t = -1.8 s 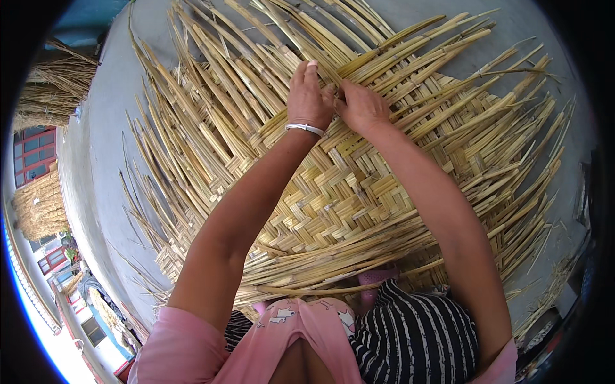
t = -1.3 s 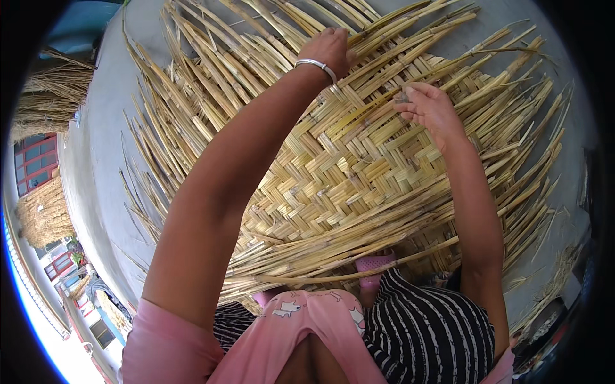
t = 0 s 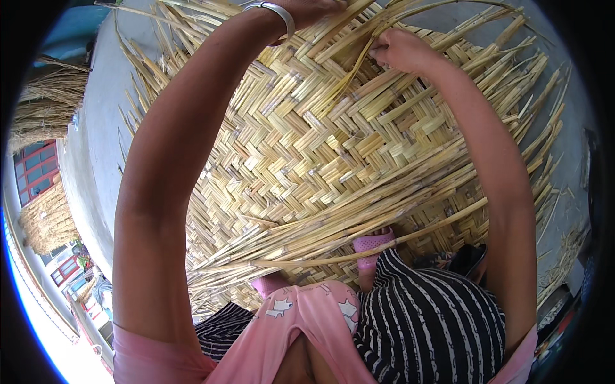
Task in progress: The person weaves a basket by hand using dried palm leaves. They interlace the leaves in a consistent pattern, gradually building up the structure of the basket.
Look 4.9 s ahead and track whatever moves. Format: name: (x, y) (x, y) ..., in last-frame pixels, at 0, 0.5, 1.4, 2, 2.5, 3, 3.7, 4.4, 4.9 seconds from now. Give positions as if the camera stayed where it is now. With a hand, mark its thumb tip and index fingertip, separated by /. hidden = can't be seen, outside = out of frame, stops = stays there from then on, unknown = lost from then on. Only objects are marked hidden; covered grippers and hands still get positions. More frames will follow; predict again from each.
bunch of dried leaf strips: (356, 21) (367, 16) (371, 5) outside outside outside outside (393, 4) (391, 1)
thin yellow-green strip with curled tip: (384, 24) (383, 23) (385, 28) (396, 28) (425, 29) (426, 22) (423, 9) outside (372, 1)
narrow pale leaf strip: hidden hidden hidden hidden hidden hidden hidden (401, 45) (391, 29)
left hand: (341, 7)/(332, 10) (336, 7)/(329, 12) (341, 10)/(330, 15) (345, 12)/(325, 7) (341, 9)/(324, 11) (338, 12)/(325, 9) (380, 33)/(370, 27) (393, 35)/(385, 40) (364, 20)/(361, 18)
right hand: (376, 54)/(376, 54) (365, 72)/(362, 61) (364, 65)/(368, 60) (349, 65)/(356, 59) (362, 61)/(374, 61) (367, 64)/(360, 52) (375, 50)/(377, 54) (386, 65)/(391, 66) (378, 65)/(383, 63)

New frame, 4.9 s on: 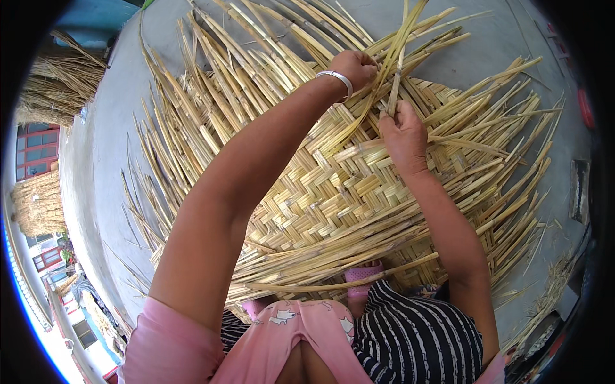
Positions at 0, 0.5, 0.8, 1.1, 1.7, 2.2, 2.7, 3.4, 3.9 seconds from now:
thin yellow-green strip with curled tip: (386, 67) (409, 66) (426, 81) stops
narrow pale leaf strip: (397, 82) (406, 66) (438, 75) (447, 74) (449, 73) (407, 59) (420, 59) (442, 69) (421, 74)
left hand: (374, 71)/(372, 68) (376, 94)/(370, 82) (380, 82)/(375, 70) (365, 84)/(364, 72) (354, 73)/(349, 68) (360, 85)/(359, 77) (367, 100)/(359, 81) (371, 98)/(370, 80) (369, 96)/(370, 87)
right hand: (382, 115)/(386, 112) (389, 110)/(389, 119) (404, 105)/(400, 114) (400, 110)/(397, 120) (400, 112)/(397, 117) (380, 111)/(382, 111) (378, 109)/(379, 109) (385, 111)/(385, 113) (381, 106)/(381, 108)

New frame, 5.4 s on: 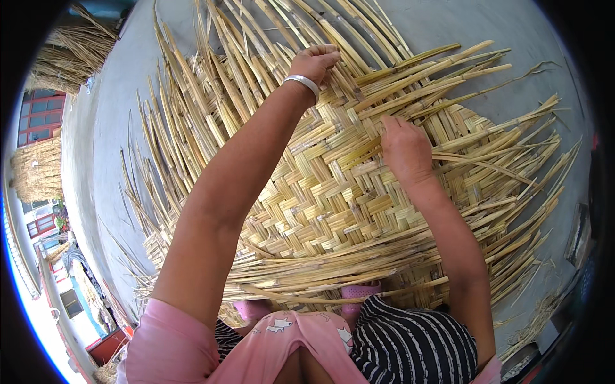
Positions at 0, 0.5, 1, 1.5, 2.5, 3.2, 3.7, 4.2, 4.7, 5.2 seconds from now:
bunch of dried leaf strips: (423, 77) (423, 77) (423, 77) (423, 77) (423, 77) (423, 77) (417, 83) (400, 92) (401, 100) (405, 106)
narrow pale leaf strip: (322, 48) (312, 34) (359, 34) (372, 33) (342, 29) (314, 47) hidden hidden hidden hidden
long tan leaf strip: (456, 158) (456, 158) (456, 158) (456, 158) (456, 158) (456, 158) (443, 157) (458, 124) (447, 114) (443, 116)
left hand: (338, 53)/(337, 52) (307, 28)/(322, 41) (358, 70)/(366, 68) (361, 77)/(363, 72) (360, 57)/(349, 63) (353, 83)/(363, 79) (366, 95)/(367, 70) (361, 88)/(351, 70) stops
right hand: (390, 134)/(386, 122) (354, 90)/(358, 82) (360, 81)/(363, 85) (362, 83)/(364, 86) (361, 87)/(365, 85) (366, 119)/(360, 97) (428, 149)/(419, 144) (458, 134)/(450, 123) (428, 135)/(420, 122) (409, 140)/(401, 132)

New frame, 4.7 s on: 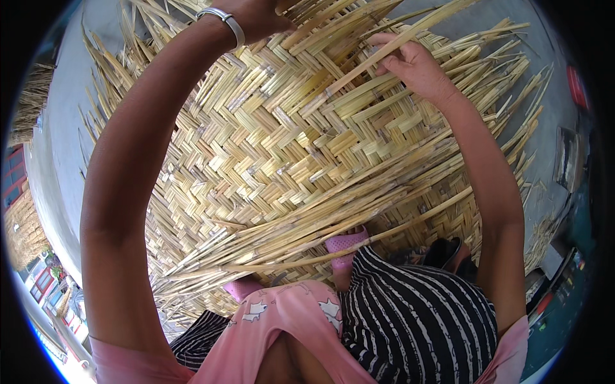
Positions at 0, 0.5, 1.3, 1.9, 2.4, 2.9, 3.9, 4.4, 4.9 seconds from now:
bunch of dried leaf strips: (332, 14) (338, 19) (338, 18) (336, 11) (339, 5) outside outside stops
thin yellow-green strip with curled tip: hidden hidden hidden hidden hidden (405, 9) outside stops
long tan leaf strip: (399, 40) (397, 45) (385, 43) (387, 39) (405, 42) (427, 36) (447, 17) (460, 38) (422, 38)
wide flat yellow leaf strip: hidden hidden hidden hidden hidden (421, 24) (423, 49) (474, 92) outside
left hand: (291, 23)/(279, 8) (288, 22)/(274, 8) (284, 22)/(268, 7) (283, 23)/outside (285, 16)/outside (298, 0)/outside (397, 75)/(383, 50) (394, 120)/(387, 97) (336, 28)/(330, 29)
right hand: (379, 57)/(367, 46) (359, 67)/(349, 62) (342, 68)/(349, 60) (338, 64)/(348, 60) (350, 54)/(355, 58) (388, 60)/(385, 64) (434, 58)/(413, 47) unknown

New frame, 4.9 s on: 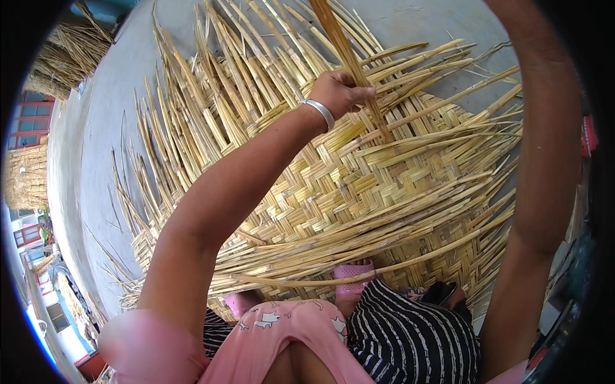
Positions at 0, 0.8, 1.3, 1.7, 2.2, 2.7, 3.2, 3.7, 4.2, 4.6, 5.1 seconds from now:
bunch of dried leaf strips: (404, 69) (404, 69) (411, 68) (405, 69) (414, 68) (419, 68) (425, 63) (420, 86) (410, 69) (405, 71) (397, 73)
wide flat yellow leaf strip: (344, 48) (442, 72) (421, 72) (423, 76) (434, 86) (448, 99) (446, 94) (421, 66) (380, 53) (360, 50) (327, 55)
left hand: (377, 92)/(373, 92) (406, 73)/(403, 77) (379, 93)/(382, 86) (374, 85)/(373, 80) (386, 95)/(385, 92) (394, 105)/(390, 90) (409, 79)/(397, 88) (403, 97)/(397, 87) (380, 74)/(372, 73) (374, 70)/(371, 69) (350, 76)/(344, 75)
right hand: outside (371, 123)/(377, 122) (384, 121)/(388, 128) (386, 123)/(388, 131) (389, 129)/(389, 132) (393, 130)/(392, 130) (393, 121)/(391, 127) (382, 124)/(385, 122) (384, 117)/(387, 111) (383, 117)/(388, 111) (395, 125)/(400, 114)

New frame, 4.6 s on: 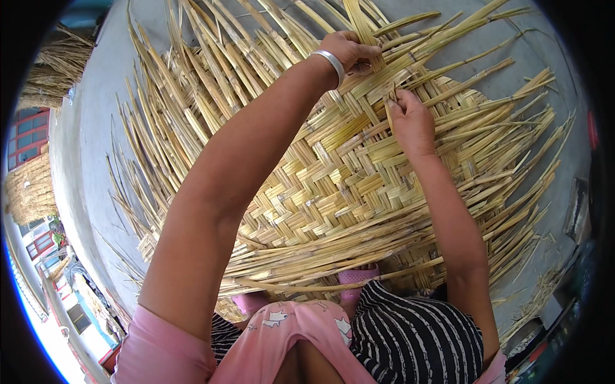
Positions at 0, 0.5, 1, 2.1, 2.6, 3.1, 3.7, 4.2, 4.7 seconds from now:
bunch of dried leaf strips: (418, 50) (408, 52) (417, 53) (429, 41) (427, 35) (419, 33) (413, 22) (415, 29) (412, 34)
wide flat yellow leaf strip: (360, 24) (318, 32) (318, 30) (413, 28) (410, 30) (408, 34) (409, 29) (436, 38) outside
left hand: (379, 48)/(375, 47) (349, 56)/(342, 54) (349, 54)/(343, 54) (384, 22)/(376, 27) (381, 55)/(363, 48) (371, 57)/(365, 48) (368, 15)/(371, 43) (369, 21)/(365, 39) (361, 20)/(358, 20)
right hand: (392, 103)/(397, 95) (406, 116)/(412, 102) (423, 78)/(422, 80) (352, 67)/(357, 64) (369, 62)/(368, 78) (372, 59)/(370, 71) (364, 67)/(367, 72) (372, 69)/(373, 76) (358, 78)/(359, 68)

